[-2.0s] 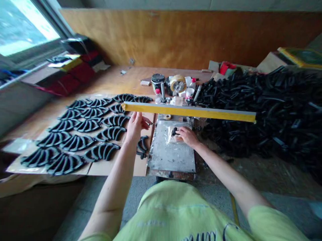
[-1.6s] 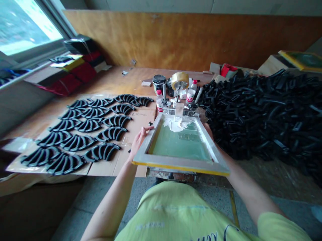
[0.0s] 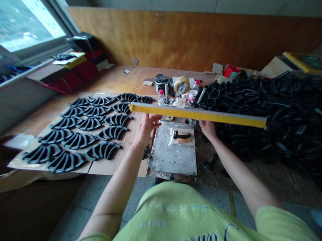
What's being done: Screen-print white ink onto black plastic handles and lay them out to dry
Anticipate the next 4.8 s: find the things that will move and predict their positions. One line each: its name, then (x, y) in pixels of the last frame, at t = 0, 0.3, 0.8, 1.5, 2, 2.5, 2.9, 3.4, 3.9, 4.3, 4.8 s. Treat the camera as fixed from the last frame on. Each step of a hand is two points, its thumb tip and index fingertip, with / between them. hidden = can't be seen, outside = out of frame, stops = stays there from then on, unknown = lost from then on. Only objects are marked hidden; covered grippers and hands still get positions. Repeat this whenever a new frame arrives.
screen printing frame with yellow edge: (194, 114) (191, 115) (191, 115) (190, 119) (178, 147) (178, 148) (179, 148) (196, 111) stops
small wooden squeegee: (180, 103) (180, 103) (180, 103) (180, 103) (179, 123) (179, 135) (179, 113) (181, 105) stops
black plastic handle: (181, 136) (177, 135) (131, 158) stops
black plastic handle: hidden hidden (212, 162) (179, 136) hidden hidden hidden (180, 136) (124, 161) (128, 165) (127, 161)
bunch of black plastic handles: (144, 147) (144, 147) (144, 147) (144, 147) (144, 147) (144, 147) (144, 147) (144, 147) (127, 151) (130, 152) (131, 150)
left hand: (145, 111)/(155, 110) (170, 138)/(173, 141) (132, 156)/(138, 162) (143, 110)/(156, 113) (157, 146)/(154, 140) (157, 146)/(155, 142) (150, 137)/(154, 135) (153, 119)/(158, 119) (127, 157)/(133, 164) (130, 162)/(135, 168) (131, 158)/(135, 163)

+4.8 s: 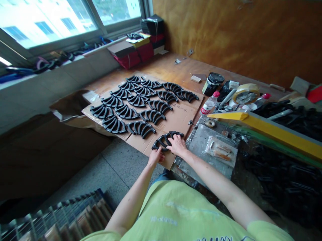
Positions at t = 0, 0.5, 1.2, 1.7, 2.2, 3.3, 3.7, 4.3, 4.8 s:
screen printing frame with yellow edge: (264, 130) (264, 130) (264, 130) (264, 130) (264, 130) (249, 135) (216, 157) (211, 159) (212, 160)
small wooden squeegee: (239, 118) (239, 118) (239, 118) (239, 118) (239, 118) (239, 118) (239, 118) (233, 137) (238, 149)
bunch of black plastic handles: (168, 141) (166, 135) (184, 107) (182, 105) stops
black plastic handle: hidden hidden hidden hidden (272, 210) (228, 152) hidden hidden hidden
left hand: (162, 146)/(163, 153) (161, 142)/(162, 149) (172, 129)/(174, 128) (174, 128)/(174, 127) (176, 129)/(174, 126) (209, 115)/(208, 116) (206, 134)/(204, 137) (195, 147)/(192, 141) (196, 147)/(193, 141)
right hand: (167, 148)/(169, 141) (165, 146)/(165, 141) (177, 110)/(180, 108) (187, 129)/(188, 126) (270, 208)/(279, 212) (219, 151)/(218, 143) (253, 155)/(248, 150) (228, 135)/(227, 134) (227, 150)/(223, 150)

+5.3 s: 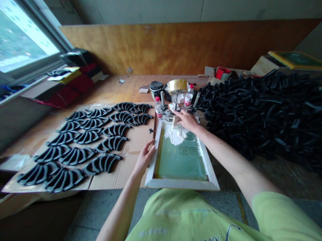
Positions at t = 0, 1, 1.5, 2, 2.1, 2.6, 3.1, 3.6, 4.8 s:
screen printing frame with yellow edge: (180, 154) (188, 122) (188, 122) (181, 147) (180, 152) (179, 153) (180, 153) (194, 117) (187, 120)
small wooden squeegee: (177, 120) (177, 113) (177, 113) (177, 113) (177, 113) (177, 141) (178, 137) (177, 110) (177, 110)
black plastic handle: hidden (214, 144) (185, 139) hidden hidden hidden hidden (180, 142) (138, 155)
left hand: (155, 146)/(155, 142) (144, 149)/(146, 157) (145, 129)/(148, 130) (149, 138)/(155, 139) (155, 148)/(157, 145) (158, 152)/(157, 148) (158, 151)/(156, 146) (147, 120)/(153, 118) (142, 148)/(141, 154)
right hand: (179, 121)/(175, 112) (214, 146)/(215, 144) (187, 140)/(183, 137) (199, 130)/(196, 130) (199, 123)/(197, 119) (181, 140)/(179, 143) (178, 138)/(174, 136) (198, 125)/(197, 124) (215, 140)/(220, 139)

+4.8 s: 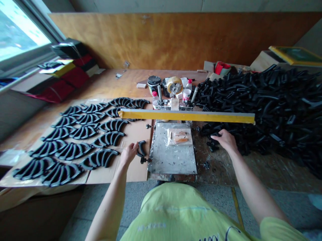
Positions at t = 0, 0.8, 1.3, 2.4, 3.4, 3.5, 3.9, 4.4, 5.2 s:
screen printing frame with yellow edge: (185, 116) (185, 118) hidden hidden (184, 114) (184, 114) (184, 114) (179, 141) (177, 148)
small wooden squeegee: (175, 104) (175, 104) (175, 104) (174, 114) (176, 106) (176, 106) (176, 106) (176, 106) (175, 132)
black plastic handle: (215, 137) (176, 137) hidden hidden (129, 156) (128, 159) hidden hidden (131, 154)
black plastic handle: hidden hidden hidden hidden hidden (212, 143) (181, 137) hidden hidden
left hand: (139, 143)/(138, 149) (141, 109)/(149, 111) unknown
right hand: (212, 136)/(217, 135) (181, 137)/(176, 136) (185, 118)/(184, 109) (177, 118)/(172, 108) (209, 142)/(205, 143) (216, 144)/(211, 143) (183, 139)/(180, 137) (198, 124)/(194, 125) (179, 135)/(177, 136)

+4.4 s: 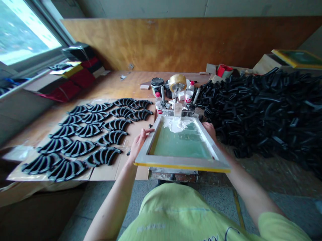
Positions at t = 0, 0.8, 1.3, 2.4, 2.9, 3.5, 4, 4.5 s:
screen printing frame with yellow edge: (181, 141) (178, 148) (179, 148) (189, 116) (189, 116) (178, 147) stops
small wooden squeegee: (178, 110) (177, 131) (178, 114) (178, 105) (178, 105) (178, 117) (179, 131) (178, 115)
black plastic handle: hidden hidden hidden (209, 143) (177, 136) hidden hidden hidden
left hand: (145, 130)/(154, 132) (157, 146)/(155, 142) (152, 138)/(153, 136) (130, 159)/(136, 166) (141, 120)/(147, 122) (157, 146)/(154, 140) (157, 146)/(155, 142) (153, 140)/(153, 136)
right hand: (199, 124)/(196, 125) (180, 134)/(179, 136) (180, 115)/(179, 104) (210, 145)/(211, 143) (181, 139)/(177, 137) (182, 119)/(181, 112) (180, 135)/(179, 137) (181, 117)/(179, 106)

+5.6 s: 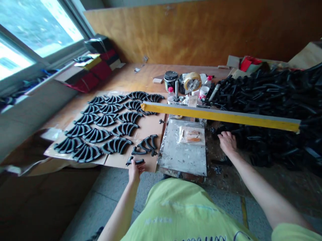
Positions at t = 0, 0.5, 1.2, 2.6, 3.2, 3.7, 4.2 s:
screen printing frame with yellow edge: (211, 115) (211, 115) (211, 115) (211, 115) (211, 115) (211, 115) (196, 136)
black plastic handle: (221, 134) (194, 134) (191, 135) (191, 135) (191, 135) hidden hidden
bunch of black plastic handles: hidden hidden (143, 147) (153, 122) (150, 120) stops
left hand: (135, 159)/(143, 161) (138, 156)/(141, 162) (143, 155)/(142, 152) (152, 125)/(152, 125) (147, 124)/(146, 121) (147, 127)/(148, 126) (154, 121)/(165, 122)
right hand: (222, 138)/(217, 137) (197, 137)/(195, 134) (149, 149)/(150, 145) (156, 128)/(160, 124) (149, 128)/(154, 122) (179, 136)/(177, 131) (219, 126)/(215, 122)

